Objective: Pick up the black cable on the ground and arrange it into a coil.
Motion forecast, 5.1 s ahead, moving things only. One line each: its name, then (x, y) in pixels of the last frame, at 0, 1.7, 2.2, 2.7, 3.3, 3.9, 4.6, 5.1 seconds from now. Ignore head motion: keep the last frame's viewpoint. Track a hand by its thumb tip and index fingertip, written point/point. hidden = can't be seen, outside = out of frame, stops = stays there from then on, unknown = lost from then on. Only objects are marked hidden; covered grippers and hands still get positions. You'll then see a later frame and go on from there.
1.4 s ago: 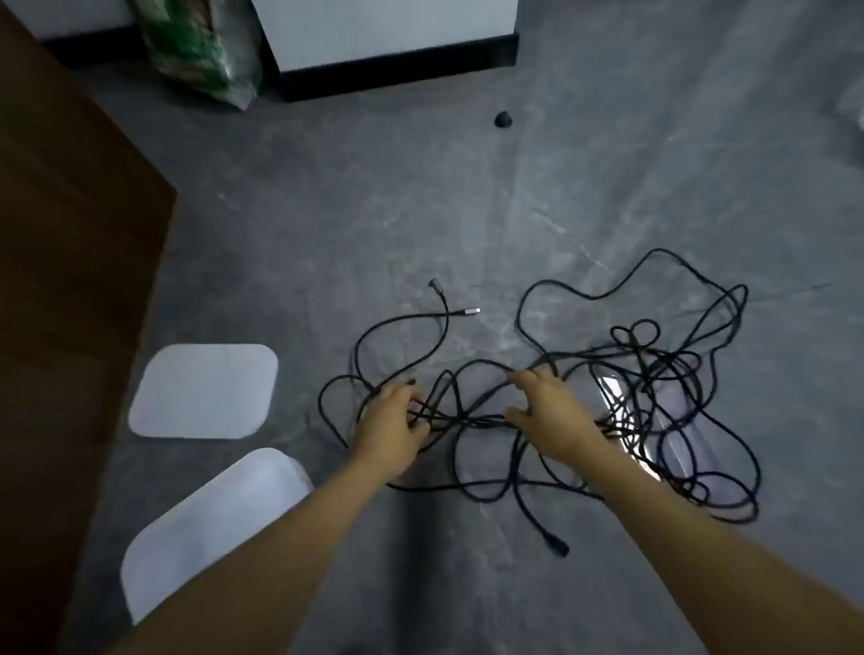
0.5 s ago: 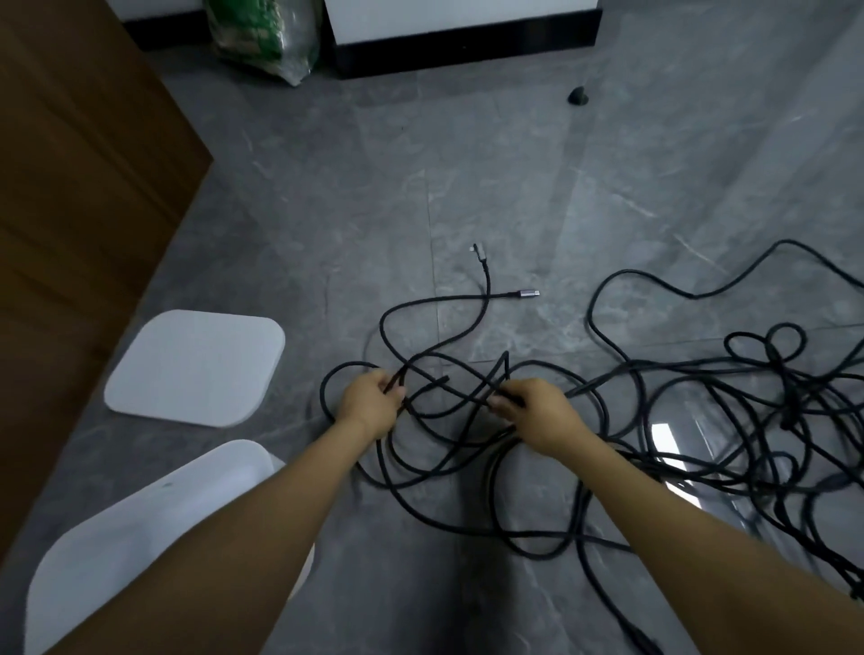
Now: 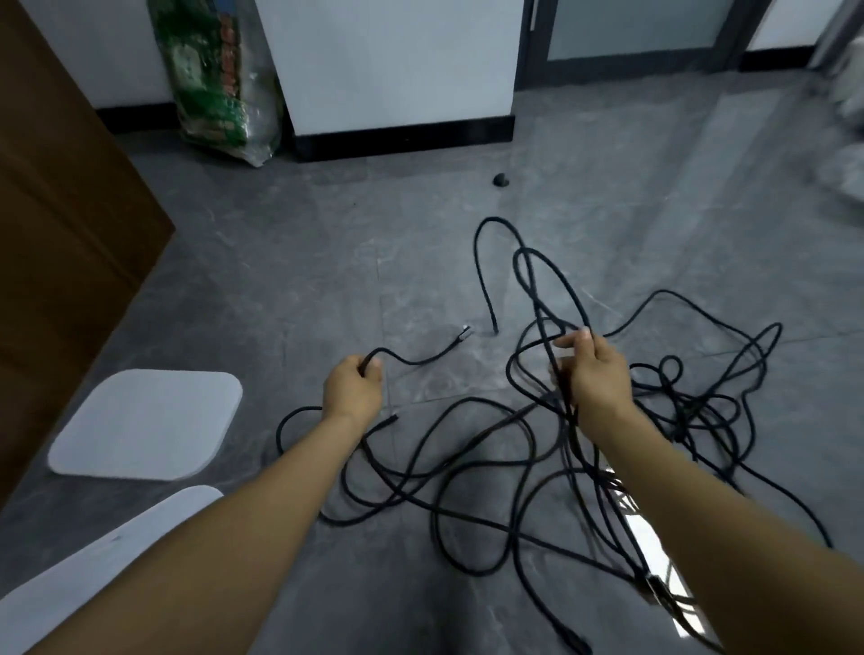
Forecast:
long black cable: (540, 432) (550, 432) (550, 441) (549, 450) (533, 456) (535, 452) (540, 461) (540, 446)
left hand: (372, 353)/(372, 367) (372, 297)/(387, 323) unknown
right hand: (584, 328)/(556, 347) (677, 330)/(672, 332) unknown

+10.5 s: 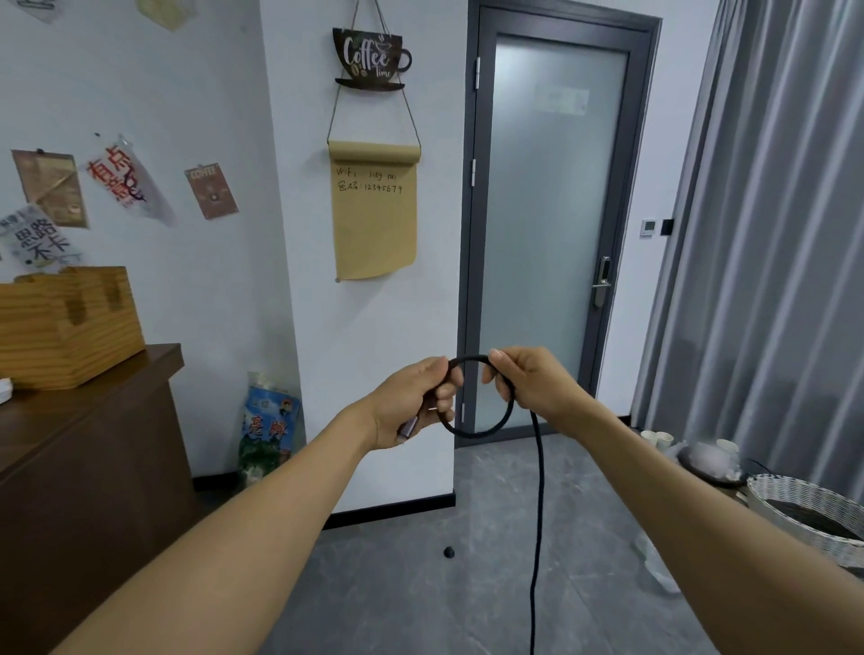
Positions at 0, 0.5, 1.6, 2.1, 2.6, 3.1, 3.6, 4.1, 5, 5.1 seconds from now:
long black cable: (536, 432) (523, 434) (542, 456) (531, 450) (558, 453) (576, 454) (560, 477) (589, 567) (578, 576) (574, 572)
left hand: (447, 356)/(460, 381) (460, 341)/(462, 369) (424, 331)/(437, 357) (464, 349)/(461, 381) (463, 354)/(459, 380) (491, 354)/(458, 376) (405, 347)/(382, 365) (393, 309)/(398, 346) (496, 356)/(491, 390) (488, 354)/(482, 386)
right hand: (490, 348)/(484, 382) (494, 333)/(486, 370) (473, 384)/(488, 399) (477, 402)/(483, 376) (492, 399)/(494, 392) (513, 372)/(516, 395) (521, 418)/(529, 430) (524, 407)/(506, 406) (504, 396)/(520, 376) (505, 415)/(518, 385)

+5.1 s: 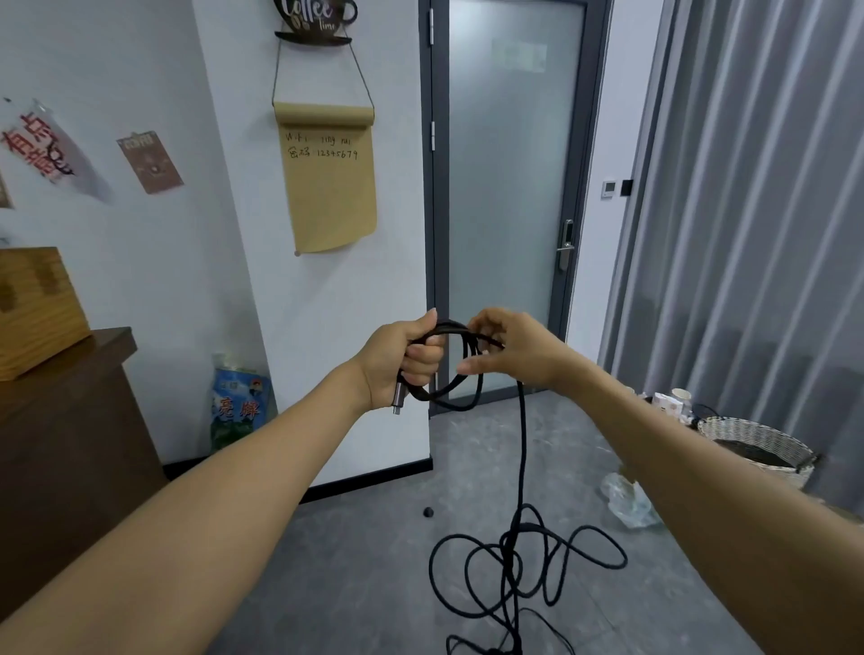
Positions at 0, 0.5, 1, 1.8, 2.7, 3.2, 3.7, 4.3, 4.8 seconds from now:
long black cable: (518, 506) (490, 495) (463, 499) (525, 488) (497, 490) (474, 469) (474, 468) (494, 475) (488, 485)
left hand: (435, 312)/(428, 342) (439, 317)/(412, 334) (429, 319)/(411, 358) (321, 299)/(328, 324) (463, 336)/(436, 364) (451, 360)/(410, 374) (442, 347)/(417, 372) (467, 384)/(457, 399) (464, 381)/(443, 400)
right hand: (453, 369)/(466, 340) (469, 339)/(457, 358) (471, 314)/(477, 349) (490, 385)/(490, 400) (468, 401)/(468, 391) (479, 385)/(485, 403) (479, 378)/(487, 394) (468, 343)/(461, 355) (483, 388)/(436, 365)

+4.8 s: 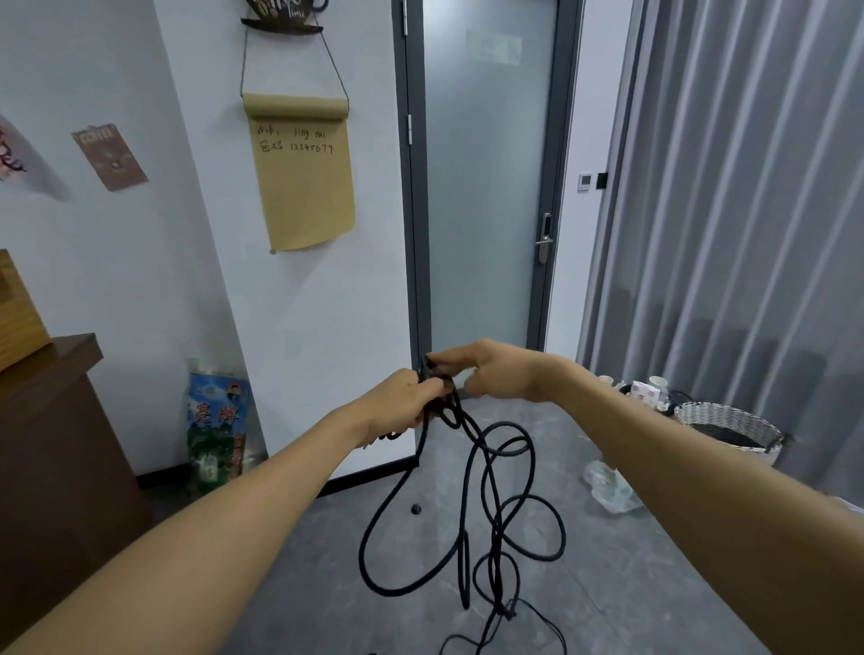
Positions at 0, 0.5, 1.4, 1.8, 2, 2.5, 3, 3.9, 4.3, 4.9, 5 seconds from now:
long black cable: (479, 486) (466, 481) (503, 458) (519, 480) (540, 492) (530, 469) (539, 510) (541, 506) (512, 480) (493, 474) (496, 478)
left hand: (451, 380)/(430, 401) (404, 370)/(414, 392) (369, 401)/(374, 400) (493, 436)/(471, 422) (532, 440)/(546, 464) (488, 382)/(500, 363) (545, 430)/(527, 400) (524, 417)/(521, 426) (480, 380)/(471, 396) (477, 348)/(472, 367) (475, 341)/(475, 362)
right hand: (471, 387)/(422, 365) (426, 388)/(433, 391) (555, 331)/(546, 347) (538, 346)/(524, 360) (563, 351)/(552, 361) (600, 380)/(596, 385) (541, 425)/(548, 432) (539, 400)/(524, 417) (573, 389)/(575, 402) (477, 370)/(469, 362) (483, 362)/(474, 361)

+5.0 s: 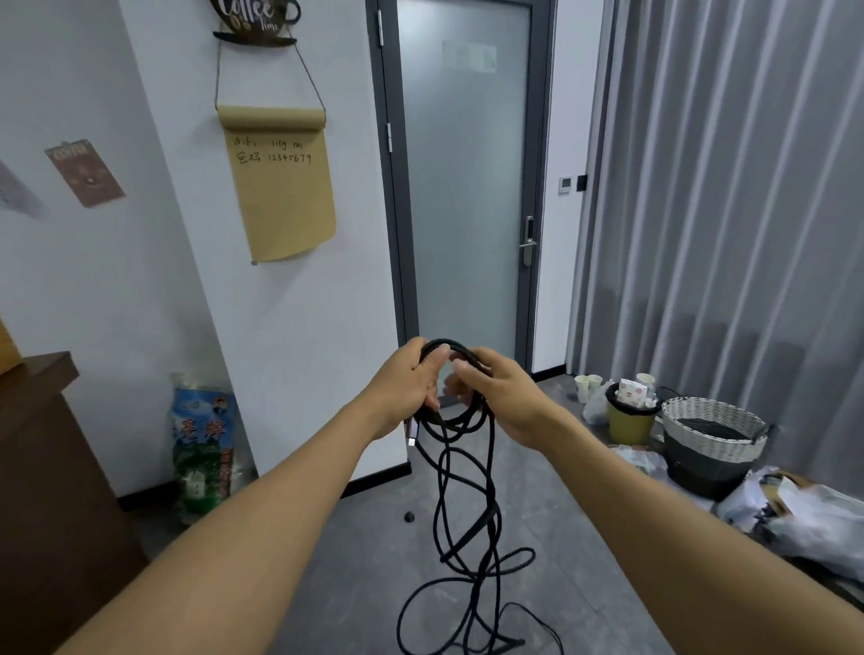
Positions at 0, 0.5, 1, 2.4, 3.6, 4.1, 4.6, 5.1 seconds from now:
long black cable: (470, 479) (488, 480) (516, 482) (594, 512) (611, 488) (618, 490) (607, 489) (556, 454)
left hand: (445, 343)/(445, 363) (446, 315)/(451, 344) (418, 314)/(409, 345) (425, 334)/(428, 365) (492, 332)/(479, 367) (528, 354)/(503, 385) (565, 380)/(530, 405) (549, 357)/(541, 400)
right hand: (453, 364)/(445, 363) (496, 331)/(483, 359) (498, 385)/(498, 404) (588, 454)/(592, 468) (601, 393)/(616, 413) (588, 386)/(614, 390) (574, 352)/(568, 373) (560, 388)/(529, 385)

